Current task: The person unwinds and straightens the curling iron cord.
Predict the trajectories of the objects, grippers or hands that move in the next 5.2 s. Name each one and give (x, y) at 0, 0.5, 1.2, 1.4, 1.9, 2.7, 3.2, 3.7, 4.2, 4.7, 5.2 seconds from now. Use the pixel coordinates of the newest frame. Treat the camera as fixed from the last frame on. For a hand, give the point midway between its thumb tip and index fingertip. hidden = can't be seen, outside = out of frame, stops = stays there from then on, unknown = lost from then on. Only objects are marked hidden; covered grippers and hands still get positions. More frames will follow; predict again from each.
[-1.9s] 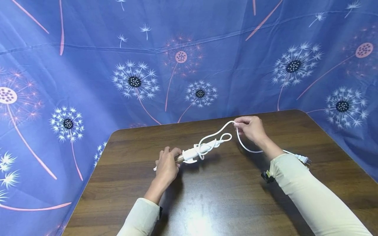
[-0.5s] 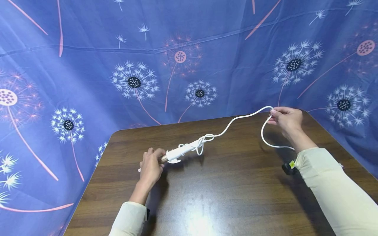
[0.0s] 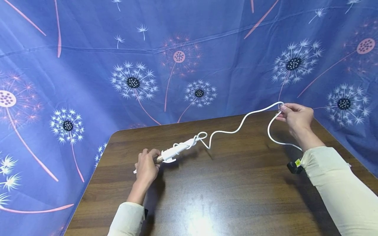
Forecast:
white corded curling iron: (169, 153) (161, 149) (160, 147) (161, 145) (163, 144) (165, 144) (168, 145) (172, 145) (172, 150) (165, 149) (166, 151)
left hand: (162, 162) (154, 159) (154, 157) (155, 156) (158, 154) (159, 154) (162, 155) (165, 155) (164, 159) (159, 159) (157, 159)
right hand: (287, 106) (283, 120) (281, 128) (278, 129) (278, 127) (244, 121) (222, 129) (212, 137) (222, 121) (234, 114) (244, 109)

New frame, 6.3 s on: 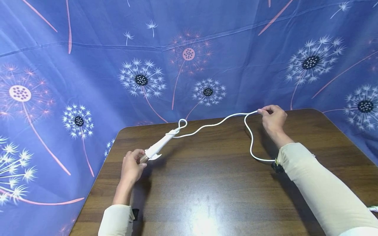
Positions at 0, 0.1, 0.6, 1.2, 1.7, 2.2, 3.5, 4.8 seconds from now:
white corded curling iron: (154, 150) (153, 152) (149, 158) (135, 153) (129, 151) (129, 150) (134, 149) (135, 156)
left hand: (147, 160) (146, 161) (139, 164) (127, 165) (122, 163) (123, 161) (128, 161) (125, 164)
right hand: (266, 109) (268, 109) (273, 106) (271, 113) (254, 124) (245, 132) (211, 136) (213, 121)

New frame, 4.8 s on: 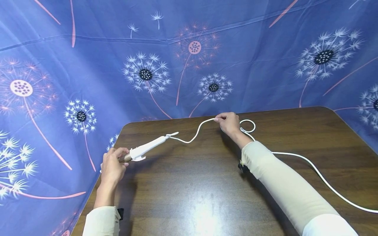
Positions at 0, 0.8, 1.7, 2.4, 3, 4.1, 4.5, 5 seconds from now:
white corded curling iron: (139, 152) (133, 155) (125, 156) (123, 156) (122, 156) (122, 159) (121, 161) (119, 162)
left hand: (129, 160) (122, 163) (116, 167) (115, 169) (115, 170) (116, 172) (114, 174) (113, 175)
right hand: (219, 118) (234, 104) (241, 101) (232, 116) (228, 126) (229, 126) (243, 125) (253, 128)

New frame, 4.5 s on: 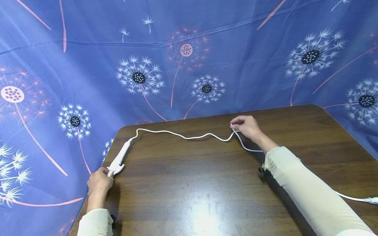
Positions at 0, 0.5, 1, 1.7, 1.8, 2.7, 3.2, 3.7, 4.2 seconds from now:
right hand: (236, 125) (246, 127) (248, 140) (249, 154) (250, 155) (273, 140) (293, 128) (299, 127) (297, 127)

